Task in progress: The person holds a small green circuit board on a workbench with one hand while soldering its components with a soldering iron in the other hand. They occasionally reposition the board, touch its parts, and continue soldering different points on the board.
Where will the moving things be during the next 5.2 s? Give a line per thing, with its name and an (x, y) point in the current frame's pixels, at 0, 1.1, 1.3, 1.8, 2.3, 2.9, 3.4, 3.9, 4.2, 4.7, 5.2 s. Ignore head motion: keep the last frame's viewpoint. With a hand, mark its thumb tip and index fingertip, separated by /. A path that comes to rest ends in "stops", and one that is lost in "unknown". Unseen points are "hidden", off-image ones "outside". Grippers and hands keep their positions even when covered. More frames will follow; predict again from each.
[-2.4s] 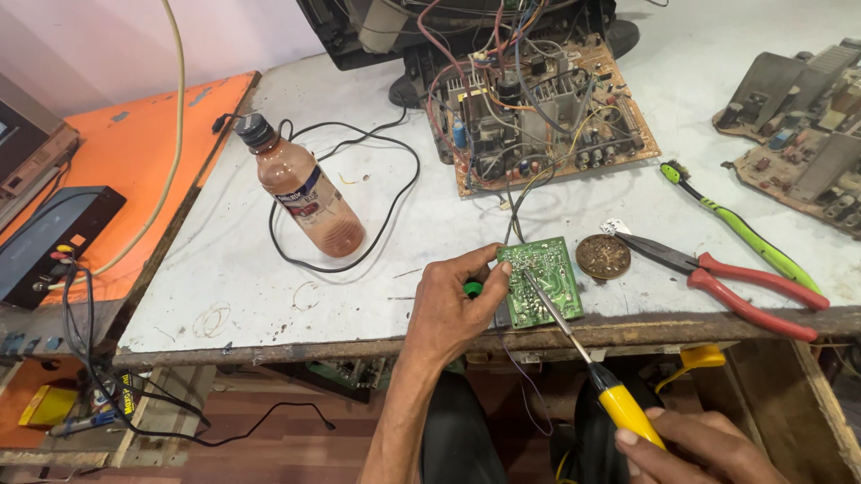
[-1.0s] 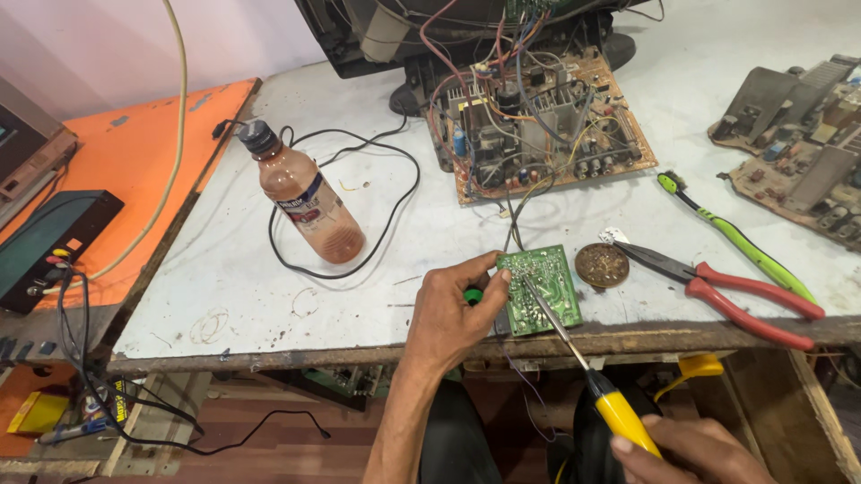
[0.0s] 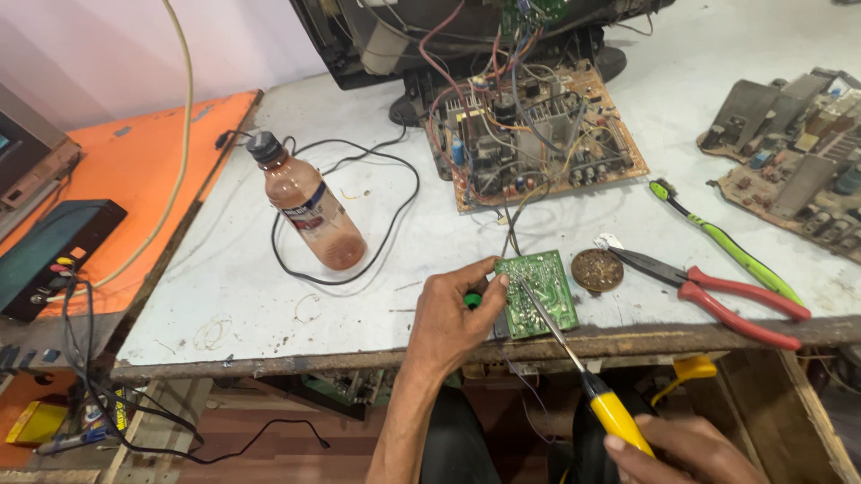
small green circuit board: (535, 294) (539, 295) (537, 295) (539, 296) (542, 294) (573, 315) stops
yellow soldering iron: (607, 407) (606, 406) (606, 408) (609, 414) (717, 353) (702, 336) (775, 363) (811, 388) (804, 388) (822, 394) (819, 395)
green solder wire spool: (472, 300) (473, 300) (472, 301) (474, 300) (470, 303) (444, 308) (564, 267) hidden hidden hidden (625, 241)
left hand: (503, 280)/(499, 260) (506, 280)/(499, 259) (504, 281)/(496, 260) (506, 279)/(500, 260) (511, 281)/(505, 258) (493, 298)/(485, 273) (580, 264)/(577, 261) (624, 256)/(621, 249) (600, 253)/(617, 247) (621, 253)/(618, 252) (650, 258)/(644, 252)
right hand: (625, 465)/(623, 438) (618, 455)/(617, 432) (615, 451)/(614, 424) (628, 459)/(631, 435) (758, 387)/(754, 372) (725, 351)/(734, 335) (831, 395)/(816, 363) outside outside/(854, 404) outside outside

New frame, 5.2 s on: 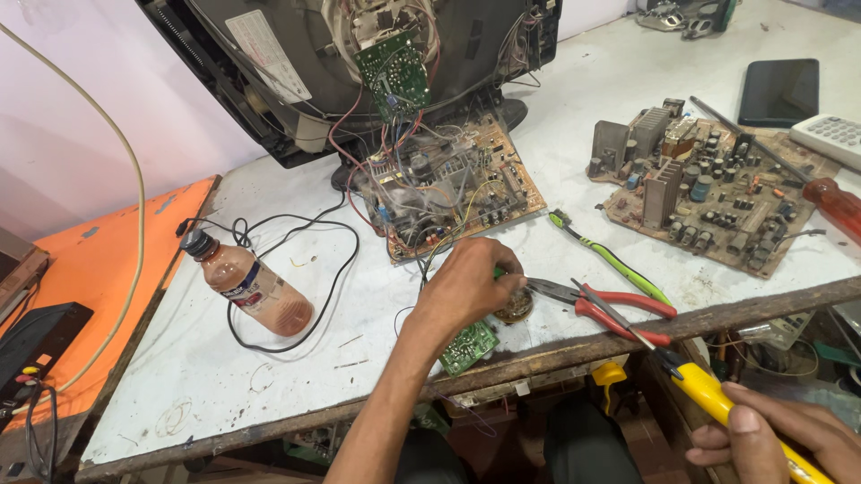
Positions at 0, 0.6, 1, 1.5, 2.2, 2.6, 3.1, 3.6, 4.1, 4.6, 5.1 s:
yellow soldering iron: (691, 378) (690, 384) (694, 386) (733, 388) (691, 380) (692, 377) (677, 371) (765, 372) (789, 372) stops
green solder wire spool: (499, 273) (513, 305) (524, 330) (540, 327) (586, 465) outside outside hidden hidden hidden hidden
left hand: (518, 284)/(517, 279) (486, 276)/(485, 283) (517, 293)/(496, 284) (546, 344)/(538, 309) (616, 475)/(590, 437) outside/(586, 457) (575, 466)/(573, 465) (503, 312)/(503, 312) (506, 297)/(505, 302) stops
right hand: (741, 402)/(735, 387) (753, 406)/(737, 391) (754, 408)/(741, 391) (805, 427)/(786, 400) (649, 452)/(665, 431) (647, 459)/(668, 424) (632, 444)/(659, 417) (732, 459)/(735, 416) (758, 479)/(752, 430) (765, 436)/(741, 401) (773, 430)/(736, 405)

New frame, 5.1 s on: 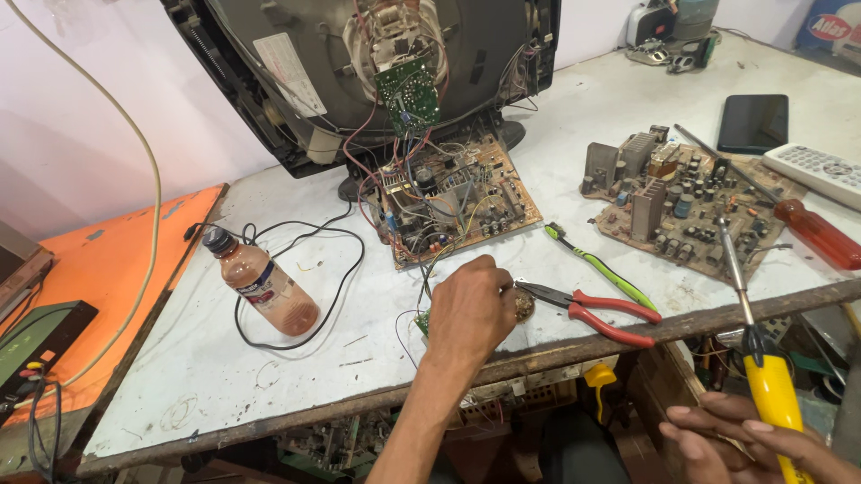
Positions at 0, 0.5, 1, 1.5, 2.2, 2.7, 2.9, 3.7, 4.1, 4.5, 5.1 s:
small green circuit board: (424, 324) (424, 324) (424, 324) (441, 286) (448, 303) (449, 310) (450, 312) stops
yellow soldering iron: (768, 372) (637, 394) (588, 401) (578, 400) (561, 393) (556, 391) (557, 392) (577, 394) (572, 391) (582, 390) (590, 376)
green solder wire spool: hidden (378, 337) (395, 319) (405, 312) (400, 312) (398, 314) (389, 316) (385, 331) stops
left hand: (504, 293)/(506, 291) (411, 320)/(411, 314) (420, 311)/(414, 303) (427, 307)/(423, 301) (424, 310)/(422, 305) (421, 312)/(419, 305) stops
right hand: (749, 424)/(716, 403) (674, 391)/(622, 414) (661, 414)/(609, 394) (646, 412)/(608, 399) (626, 398)/(596, 394) (614, 393)/(591, 389) (617, 395)/(593, 392) (640, 383)/(595, 381) (632, 378)/(589, 378) (639, 375)/(601, 379) (647, 363)/(613, 371)

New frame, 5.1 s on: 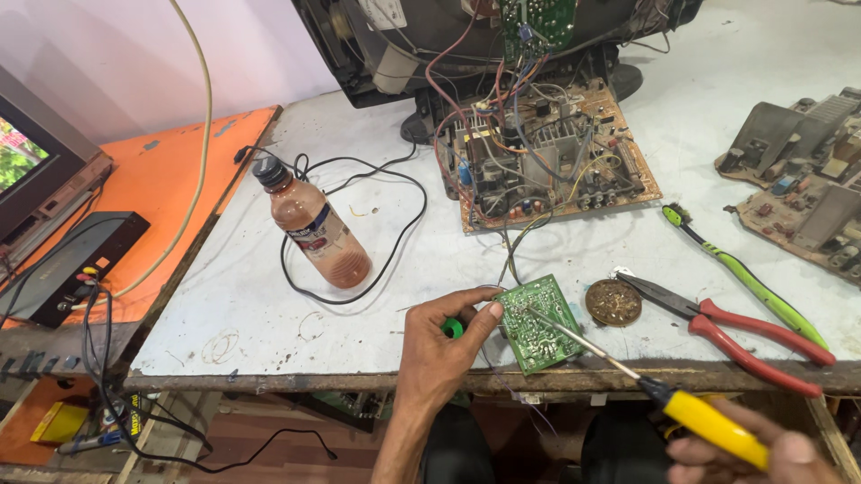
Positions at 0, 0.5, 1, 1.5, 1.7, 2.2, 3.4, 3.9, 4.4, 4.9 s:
yellow soldering iron: (685, 407) (728, 321) (558, 214) (522, 191) (514, 193) (507, 192) (511, 206) (545, 248) (727, 352) (693, 412)
green solder wire spool: (452, 327) (456, 339) (460, 347) (458, 347) (458, 346) (457, 344) (459, 342) (460, 343) (455, 345) (444, 331)
left hand: (499, 309)/(499, 292) (501, 322)/(498, 296) (498, 337)/(491, 303) (496, 335)/(491, 302) (497, 337)/(491, 304) (497, 338)/(491, 304) (500, 336)/(496, 302) (500, 338)/(495, 302) (501, 332)/(493, 299) (472, 318)/(472, 315)
right hand: (780, 415)/(713, 405) (814, 271)/(764, 296) (551, 105)/(575, 192) (481, 86)/(531, 144) (473, 96)/(532, 151) (461, 94)/(539, 150) (467, 110)/(545, 163) (522, 154)/(560, 223) outside/(776, 352) (778, 420)/(749, 411)

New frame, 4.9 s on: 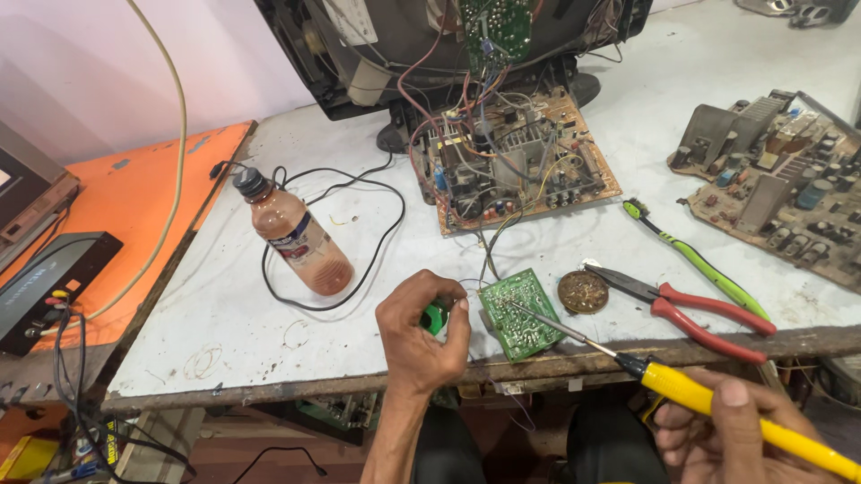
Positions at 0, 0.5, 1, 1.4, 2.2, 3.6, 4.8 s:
yellow soldering iron: (662, 379) (649, 374) (655, 370) (652, 369) (657, 368) (655, 417) (633, 433)
green solder wire spool: (433, 317) (453, 326) (461, 331) (461, 331) (463, 330) (447, 307) (444, 307)
left hand: (459, 304)/(458, 301) (467, 305)/(483, 288) (471, 306)/(495, 254) (472, 307)/(499, 253) (472, 308)/(499, 254) (487, 297)/(489, 276) (484, 298)/(489, 276)
right hand: (732, 377)/(710, 374) (720, 368)/(689, 369) (721, 364)/(693, 366) (721, 362)/(693, 367) (726, 360)/(698, 364) (675, 424)/(653, 412) (636, 419)/(634, 447)

